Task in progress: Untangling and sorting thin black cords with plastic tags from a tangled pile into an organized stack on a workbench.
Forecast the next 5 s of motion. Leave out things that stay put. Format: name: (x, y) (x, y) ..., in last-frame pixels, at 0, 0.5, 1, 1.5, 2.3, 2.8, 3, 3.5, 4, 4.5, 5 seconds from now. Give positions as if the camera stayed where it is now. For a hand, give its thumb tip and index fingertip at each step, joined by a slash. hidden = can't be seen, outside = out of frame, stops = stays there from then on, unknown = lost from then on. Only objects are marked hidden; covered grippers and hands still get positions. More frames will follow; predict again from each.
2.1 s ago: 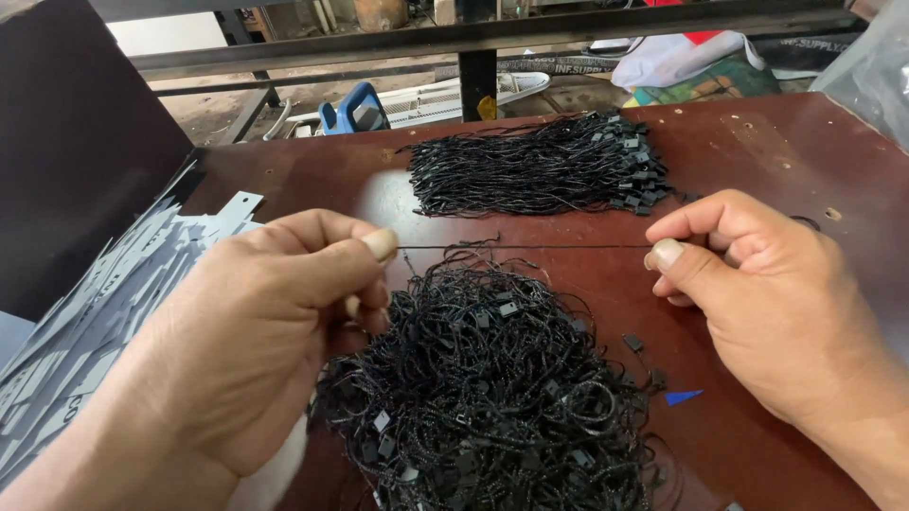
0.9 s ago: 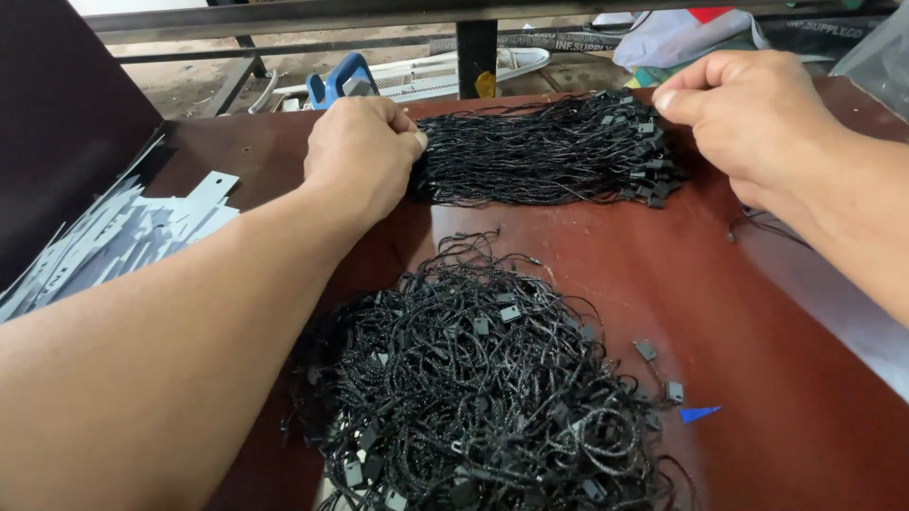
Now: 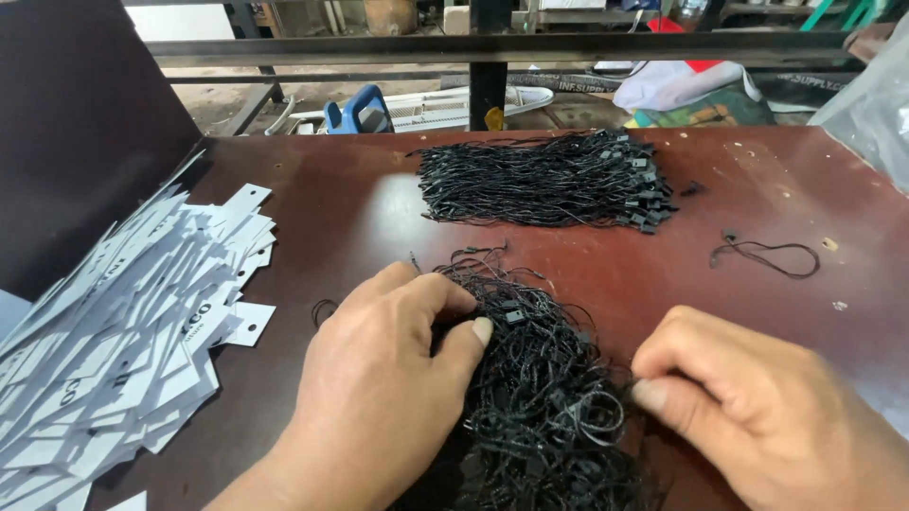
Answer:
thin black cord with plastic tag: (628, 395) (644, 326) (592, 285) (640, 272) (610, 220) (567, 211) (559, 176) (550, 142) (541, 147) hidden hidden
thin black cord with plastic tag: (774, 257) (774, 257) (774, 257) (774, 257) (774, 257) (774, 257) (774, 257) (774, 257) (774, 257) (774, 257) (729, 256)
left hand: (479, 325)/(474, 326) (661, 328)/(622, 252) (519, 282)/(506, 329) (613, 291)/(594, 334) (506, 231)/(492, 280) (440, 206)/(415, 243) (424, 173)/(433, 195) (422, 162)/(435, 161) (365, 178)/(392, 183) (409, 167)/(413, 144) (592, 265)/(586, 270)
right hand: (643, 382)/(655, 399) (648, 301)/(633, 316) (658, 268)/(643, 266) (672, 237)/(692, 224) (720, 186)/(716, 168) (702, 198)/(702, 198) (694, 164)/(698, 164) (661, 131)/(667, 135) (638, 142)/(642, 138) (750, 208)/(735, 201) (728, 254)/(739, 274)

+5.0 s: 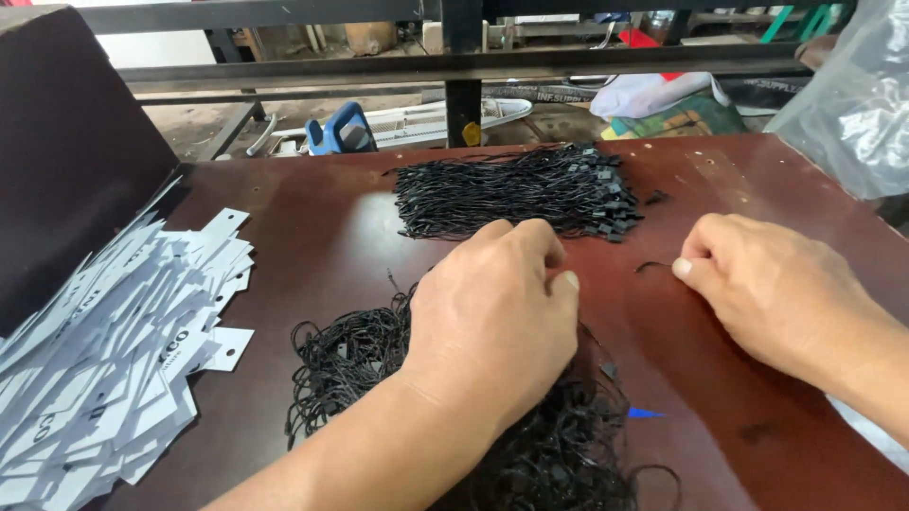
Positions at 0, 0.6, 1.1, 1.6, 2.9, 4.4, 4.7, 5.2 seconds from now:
thin black cord with plastic tag: (668, 267) (621, 216) (541, 260) (515, 230) (508, 171) hidden hidden hidden
left hand: (554, 277)/(551, 282) (569, 242)/(587, 257) (530, 238)/(517, 284) (440, 207)/(441, 237) (390, 193)/(407, 187) (443, 322)/(436, 336) (443, 323)/(441, 339) (442, 326)/(443, 339)
right hand: (688, 260)/(700, 278) (660, 169)/(647, 175) (528, 276)/(504, 245) (623, 231)/(589, 215) (609, 159)/(610, 162) (592, 401)/(580, 388) (593, 392)/(581, 371) (593, 356)/(610, 370)

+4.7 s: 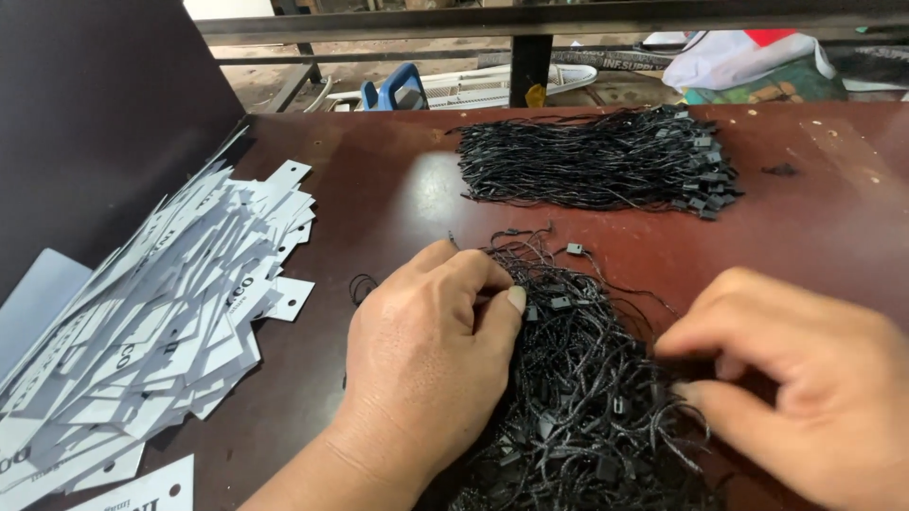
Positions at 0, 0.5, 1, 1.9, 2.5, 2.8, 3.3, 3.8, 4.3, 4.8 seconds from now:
thin black cord with plastic tag: hidden (657, 364) (686, 345) (691, 343) (691, 342) (681, 341) (716, 352) (736, 309) (754, 197) (706, 258)
left hand: (512, 294)/(507, 310) (510, 297)/(509, 311) (512, 296)/(510, 311) (521, 290)/(514, 292) (527, 297)/(522, 305) (525, 298)/(520, 306) (534, 299)/(534, 303) (768, 343)/(753, 343) (602, 280)/(614, 298) (516, 192)/(548, 172)
right hand: (675, 385)/(664, 360) (676, 346)/(693, 362) (718, 323)/(713, 330) (724, 316)/(722, 305) (717, 320)/(708, 303) (714, 322)/(703, 312) (755, 298)/(759, 279) (791, 268)/(794, 229) outside (759, 237)/(761, 236)

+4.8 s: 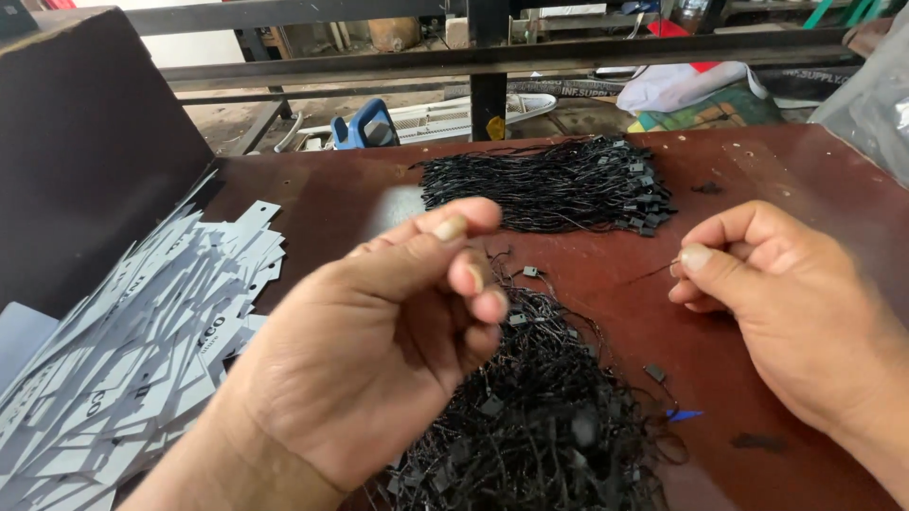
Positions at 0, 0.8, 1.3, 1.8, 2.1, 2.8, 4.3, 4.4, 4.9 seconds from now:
thin black cord with plastic tag: (646, 274) (590, 187) (556, 160) (545, 172) hidden hidden hidden hidden hidden
thin black cord with plastic tag: hidden hidden hidden hidden hidden (561, 277) (562, 211) (560, 212) (549, 156)
left hand: (460, 229)/(488, 210) (443, 215)/(448, 256) (447, 172)/(441, 183) (433, 185)/(440, 193) (416, 184)/(428, 193) (527, 244)/(504, 179) (433, 204)/(433, 222) (433, 205)/(426, 228) (434, 166)/(428, 177)
right hand: (688, 253)/(690, 252) (745, 156)/(746, 150) (660, 145)/(668, 152) (654, 161)/(651, 163) (700, 149)/(693, 143) (558, 243)/(554, 253) (695, 205)/(677, 193) (692, 211)/(688, 208) (663, 139)/(676, 147)

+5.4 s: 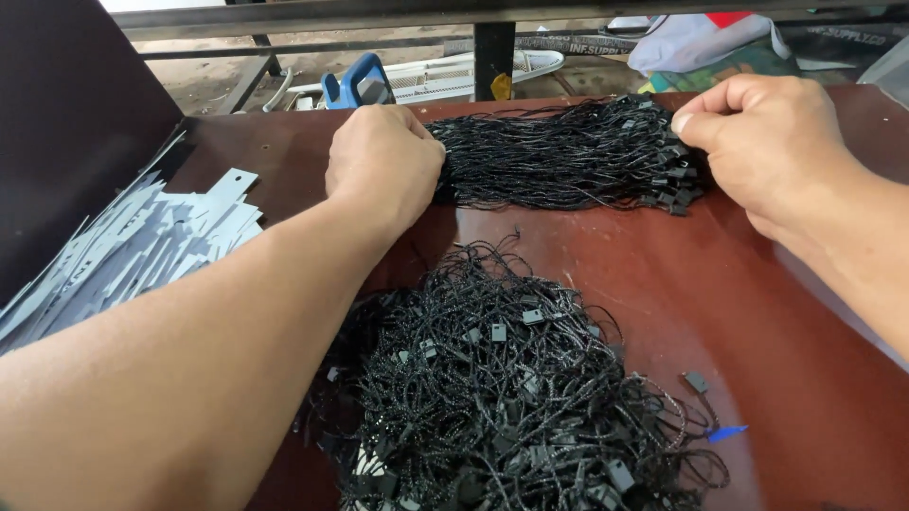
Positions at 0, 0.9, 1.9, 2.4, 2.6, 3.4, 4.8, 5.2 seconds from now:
thin black cord with plastic tag: hidden hidden hidden (698, 372) (683, 342) (602, 281) (575, 282) (583, 277)
thin black cord with plastic tag: hidden hidden hidden hidden hidden (667, 318) (686, 339) (699, 335)
left hand: (414, 155)/(433, 159) (458, 283)/(460, 291) (488, 290)/(474, 258) (704, 422)/(707, 271) (641, 375)/(625, 331) (504, 234)/(484, 310) (383, 283)/(385, 313) (391, 287)/(390, 313)
right hand: (682, 124)/(678, 130) (645, 349)/(641, 357) (673, 347)/(654, 339) (724, 348)/(683, 333) (830, 270)/(774, 259) (753, 283)/(728, 272) (773, 270)/(756, 274) (782, 258)/(772, 264)

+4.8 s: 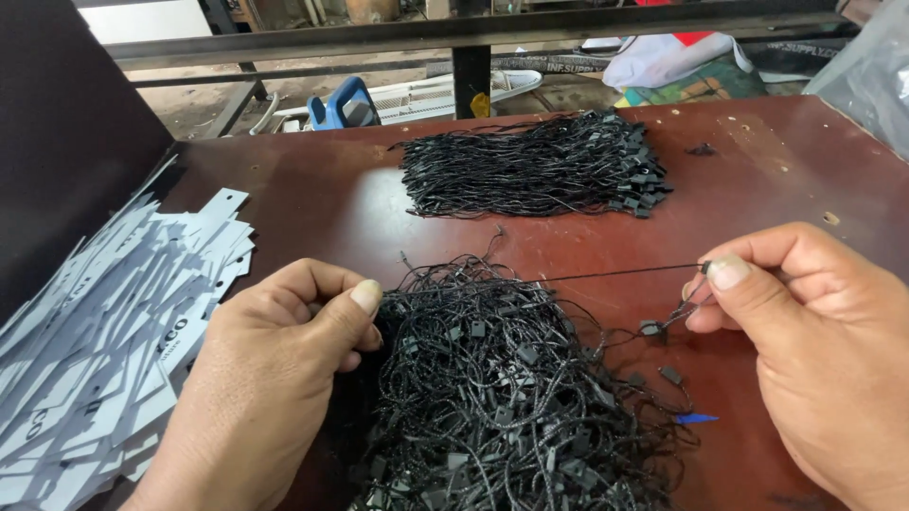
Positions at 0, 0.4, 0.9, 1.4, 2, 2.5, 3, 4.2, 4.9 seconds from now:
thin black cord with plastic tag: (545, 280) (552, 275) (545, 158) (551, 215) (536, 194) (544, 140) (657, 19) (529, 153) hidden
thin black cord with plastic tag: (650, 329) (662, 325) (660, 214) hidden hidden hidden hidden hidden hidden
left hand: (370, 288)/(372, 315) (377, 291)/(377, 314) (402, 166)/(388, 211) (333, 61)/(333, 131) (372, 148)/(356, 212) (415, 148)/(407, 177) unknown
right hand: (721, 262)/(708, 267) (728, 251)/(721, 257) (698, 138)/(690, 143) (701, 283)/(652, 226) (705, 221)/(669, 224) (668, 123)/(679, 121) (663, 60)/(639, 74) (649, 137)/(643, 130) (625, 301)/(596, 283)

